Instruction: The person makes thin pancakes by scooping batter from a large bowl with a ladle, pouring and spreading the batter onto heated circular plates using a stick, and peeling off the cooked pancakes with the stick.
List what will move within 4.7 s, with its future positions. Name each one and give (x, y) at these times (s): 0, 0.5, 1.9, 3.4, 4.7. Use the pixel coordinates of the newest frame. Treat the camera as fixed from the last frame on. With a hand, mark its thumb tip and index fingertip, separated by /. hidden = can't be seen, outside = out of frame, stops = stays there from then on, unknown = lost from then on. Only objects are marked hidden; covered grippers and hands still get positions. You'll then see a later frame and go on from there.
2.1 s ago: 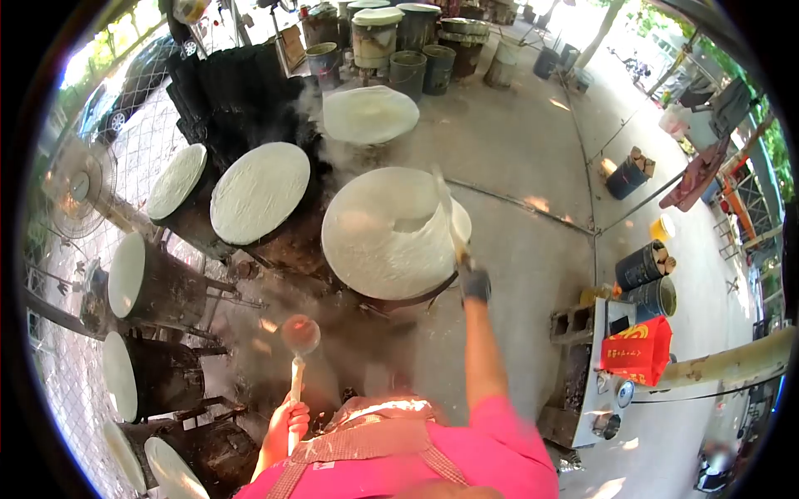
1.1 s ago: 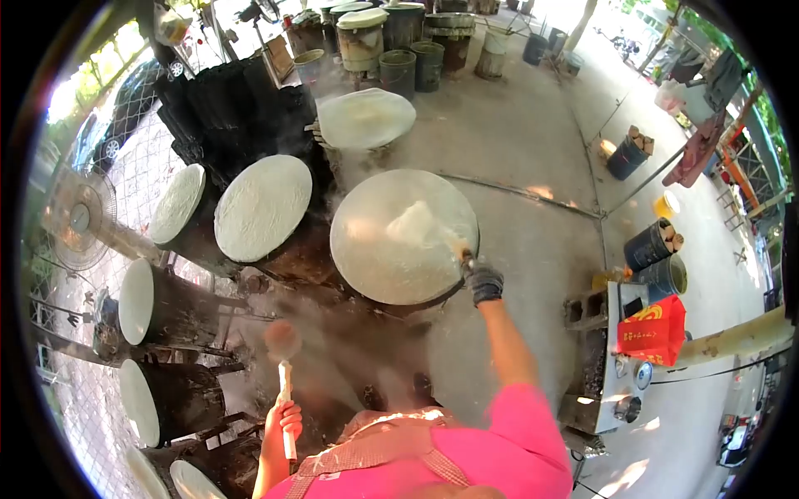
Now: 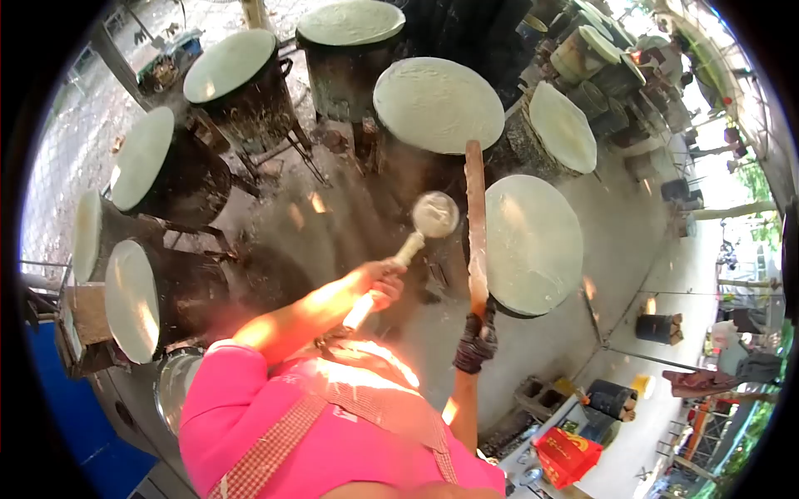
metal ladle with wooden handle: (407, 252) (271, 254) (189, 336) (153, 337) (176, 402)
long flat wooden stick: (476, 227) (326, 179) (173, 243) hidden (108, 340)
thin round pancake: (131, 301) (131, 301) (131, 301) (76, 313) (86, 237)
left hand: (400, 267)/(397, 269) (284, 267)/(281, 273) (203, 338)/(198, 333) (160, 330)/(160, 328) (176, 390)/(178, 392)
right hand: (474, 316)/(492, 309) (340, 257)/(341, 249) (187, 189)/(182, 183) (47, 280)/(47, 277) (105, 298)/(106, 296)

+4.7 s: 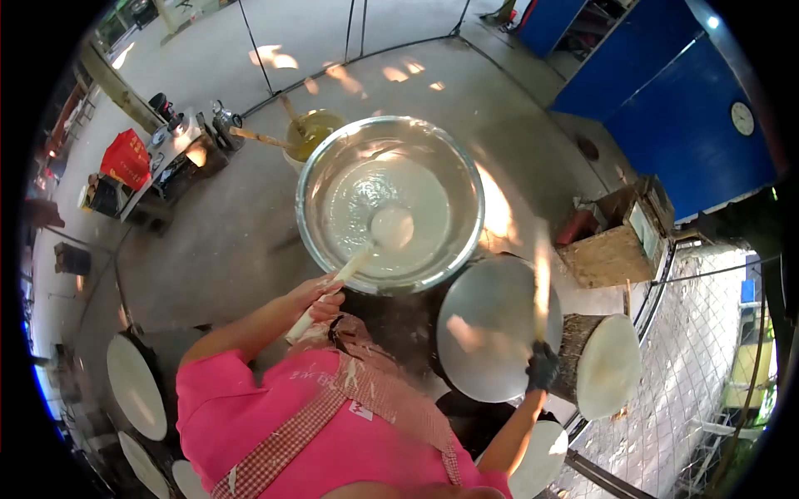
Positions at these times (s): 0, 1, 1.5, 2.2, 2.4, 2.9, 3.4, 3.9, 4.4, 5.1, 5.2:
metal ladle with wooden handle: (353, 266) (355, 196) outside (379, 288) (416, 337) (520, 323) (555, 297) (431, 279) (426, 283) (372, 293) (375, 294)
long flat wooden stick: (542, 284) (398, 260) (516, 78) (398, 349) (420, 384) (504, 399) (516, 367) (515, 373) (520, 346) (536, 340) (515, 326)
left hand: (339, 290)/(350, 281) (356, 201)/(352, 204) (248, 12)/outside (377, 283)/(370, 286) (408, 334)/(401, 339) (499, 332)/(519, 320) (501, 304)/(530, 290) (379, 284)/(404, 273) (379, 297)/(398, 277) (341, 332)/(357, 304) (342, 336)/(357, 308)
right hand: (538, 344)/(538, 343) (402, 306)/(419, 309) (490, 238)/(491, 234) (383, 417)/(389, 416) (386, 453)/(391, 451) (468, 434)/(463, 434) (496, 394)/(486, 395) (489, 388)/(481, 386) (490, 384)/(491, 378) (529, 381)/(527, 378) (516, 383)/(512, 382)

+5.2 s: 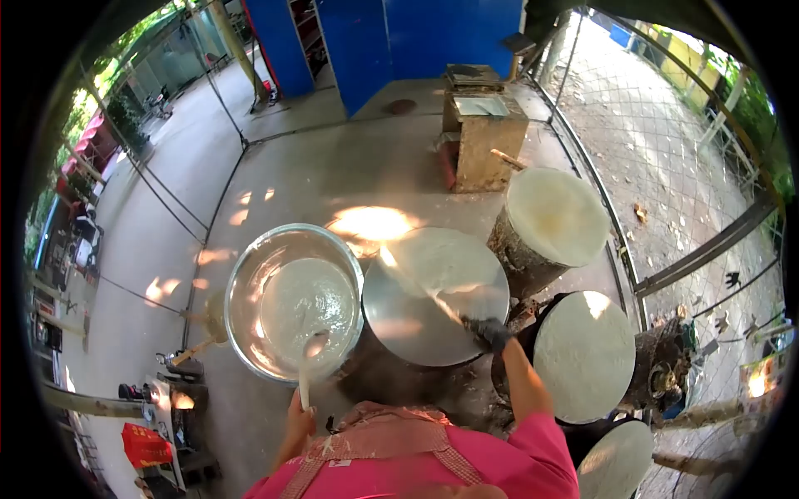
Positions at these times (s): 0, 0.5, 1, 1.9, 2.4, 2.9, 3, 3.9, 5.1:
metal ladle with wooden handle: (305, 369) (301, 386) (291, 400) (253, 397) (239, 421) (280, 421) (292, 419) (283, 409) (355, 370)
long flat wooden stick: (424, 287) (420, 313) (439, 329) (392, 357) (419, 369) (477, 342) (469, 337) hidden (430, 359)
left hand: (313, 412)/(305, 388) (310, 419)/(302, 400) (305, 437)/(294, 420) (256, 428)/(251, 410) (239, 445)/(239, 454) (274, 446)/(279, 438) (284, 443)/(279, 452) (279, 426)/(271, 433) (358, 376)/(352, 389)
right hand: (476, 317)/(474, 319) (483, 312)/(483, 319) (506, 317)/(505, 324) (404, 403)/(412, 407) (415, 399)/(421, 401) (459, 397)/(463, 397) (454, 394)/(462, 396) (459, 388)/(464, 385) (437, 423)/(443, 426)

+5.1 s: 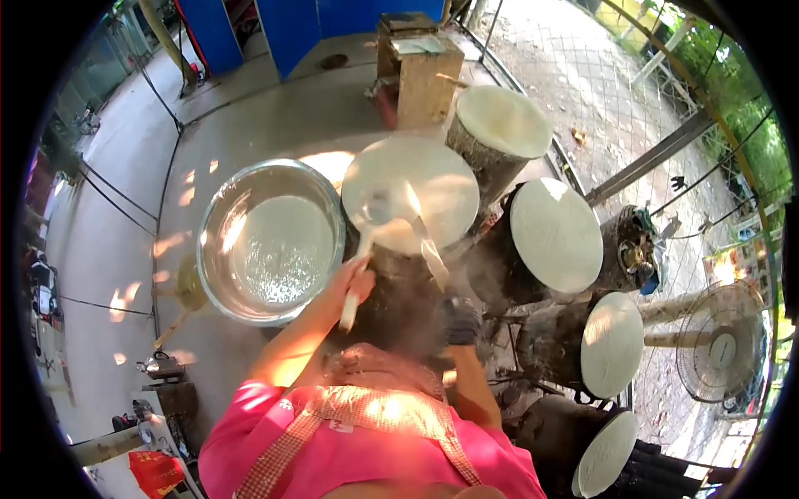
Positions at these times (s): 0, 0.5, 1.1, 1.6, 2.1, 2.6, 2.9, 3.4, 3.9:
metal ladle with wooden handle: (363, 249) (393, 315) (544, 418) (577, 400) (580, 397) (554, 459) outside outside (481, 454)
long flat wooden stick: (424, 240) (439, 296) (593, 437) (610, 421) (673, 479) hidden outside outside outside
thin round pancake: (605, 454) (605, 454) (605, 454) (605, 454) (632, 475) outside outside outside outside
left hand: (367, 256)/(364, 269) (381, 328)/(363, 340) (529, 420)/(535, 426) (569, 399)/(569, 396) (573, 393)/(574, 392) (549, 452)/(550, 447) (543, 495)/outside (521, 496)/outside (467, 459)/(455, 462)
right hand: (447, 302)/(453, 306) (451, 374)/(459, 367) (553, 474)/(555, 478) (601, 446)/(603, 447) (647, 495)/(644, 498) outside outside outside outside

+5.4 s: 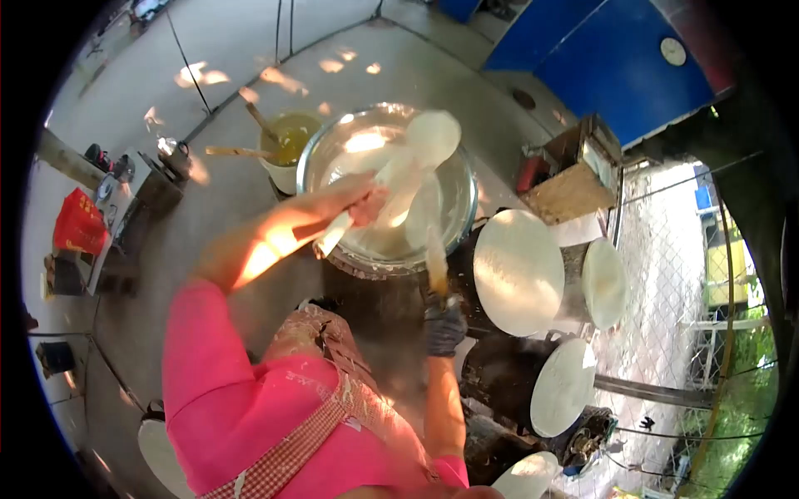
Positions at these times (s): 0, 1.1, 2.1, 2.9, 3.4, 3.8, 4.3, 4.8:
metal ladle with wooden handle: (387, 178) (492, 464) outside outside outside outside outside outside
long flat wooden stick: (433, 237) (456, 472) outside outside outside outside outside outside
left hand: (385, 186)/(378, 194) (481, 462)/(480, 462) outside outside outside outside outside outside
right hand: (434, 302)/(449, 303) outside outside outside outside outside outside outside

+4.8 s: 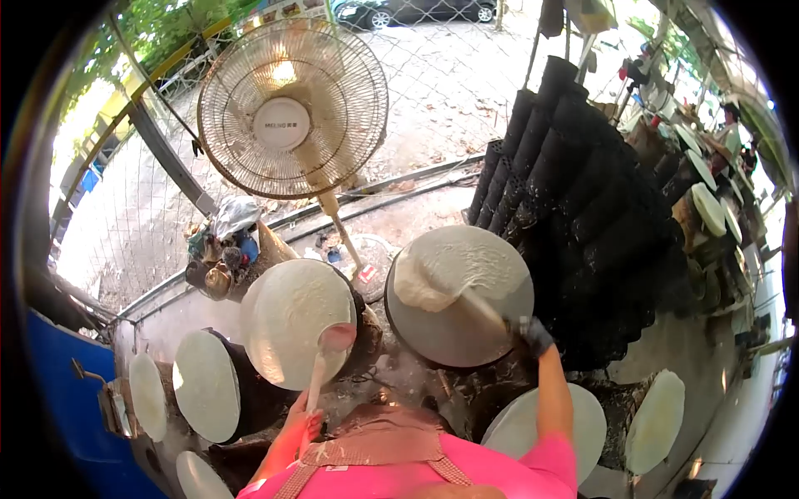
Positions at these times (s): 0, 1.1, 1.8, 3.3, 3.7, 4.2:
metal ladle with wooden handle: (318, 369) (281, 387) (253, 406) (305, 396) (293, 393) (332, 344)
long flat wooden stick: (472, 302) (442, 380) (460, 365) (467, 321) (466, 318) (510, 329)
left hand: (323, 413)/(318, 391) (274, 421)/(276, 397) (243, 438)/(256, 419) (285, 431)/(298, 416) (281, 417)/(288, 411) (320, 362)/(312, 370)
right hand: (517, 317)/(510, 306) (460, 445)/(452, 445) (447, 401)/(454, 399) (488, 351)/(493, 351) (468, 381)/(470, 382) (501, 378)/(506, 377)

